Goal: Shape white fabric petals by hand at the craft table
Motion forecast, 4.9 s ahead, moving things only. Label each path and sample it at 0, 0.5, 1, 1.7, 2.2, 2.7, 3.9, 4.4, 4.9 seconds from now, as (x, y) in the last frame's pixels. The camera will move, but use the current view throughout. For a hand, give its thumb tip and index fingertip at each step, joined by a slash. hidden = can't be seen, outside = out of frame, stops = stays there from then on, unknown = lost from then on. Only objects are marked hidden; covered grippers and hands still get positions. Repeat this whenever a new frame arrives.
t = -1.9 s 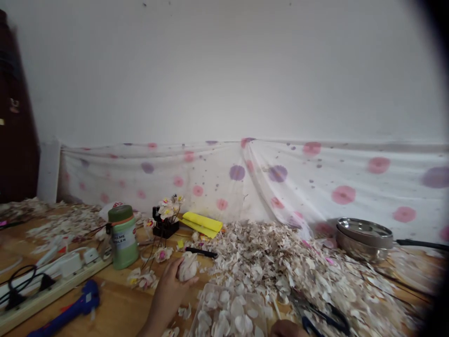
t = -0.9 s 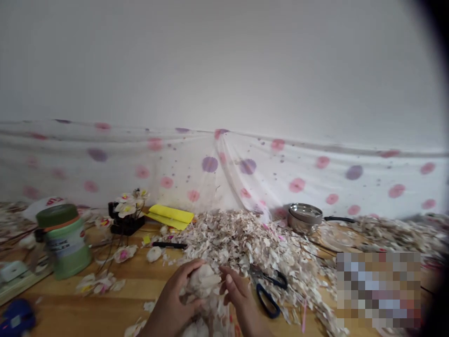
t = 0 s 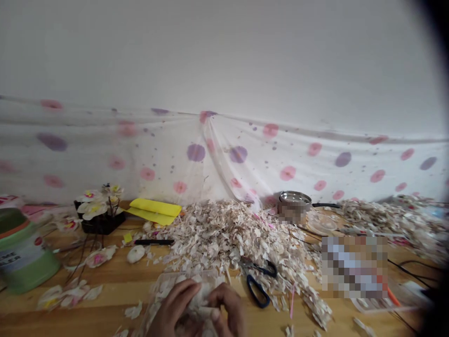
white fabric petal bunch: (199, 300) (206, 308) (205, 304) (205, 311) (205, 311) (205, 307) (204, 309) (204, 305) (169, 286)
right hand: (215, 307)/(208, 302) (214, 302)/(210, 304) (216, 291)/(207, 295) (210, 306)/(207, 306) (210, 306)/(209, 306) (218, 296)/(209, 299) (211, 298)/(207, 302) (216, 296)/(208, 300) (227, 270)/(230, 288)

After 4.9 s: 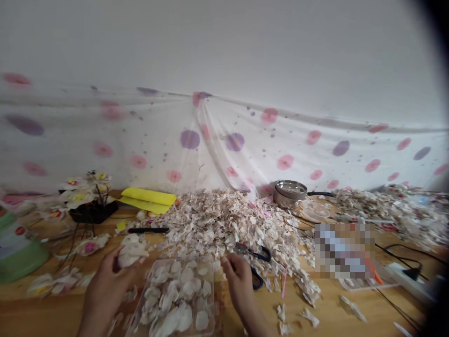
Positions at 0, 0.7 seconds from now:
white fabric petal bunch: (163, 273) (126, 255)
right hand: (222, 258)/(225, 274) (214, 264)/(220, 279)

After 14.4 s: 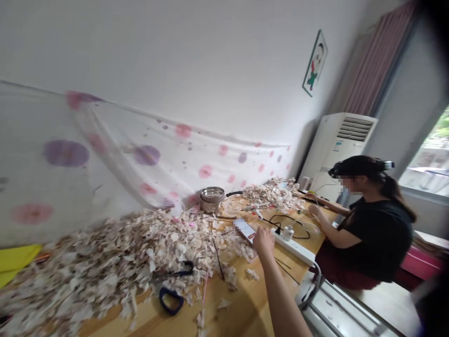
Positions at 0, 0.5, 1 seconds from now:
orange marker pen: hidden (255, 235) (200, 317)
right hand: (251, 233)/(254, 231) (258, 231)/(257, 232) (209, 317)/(209, 316)

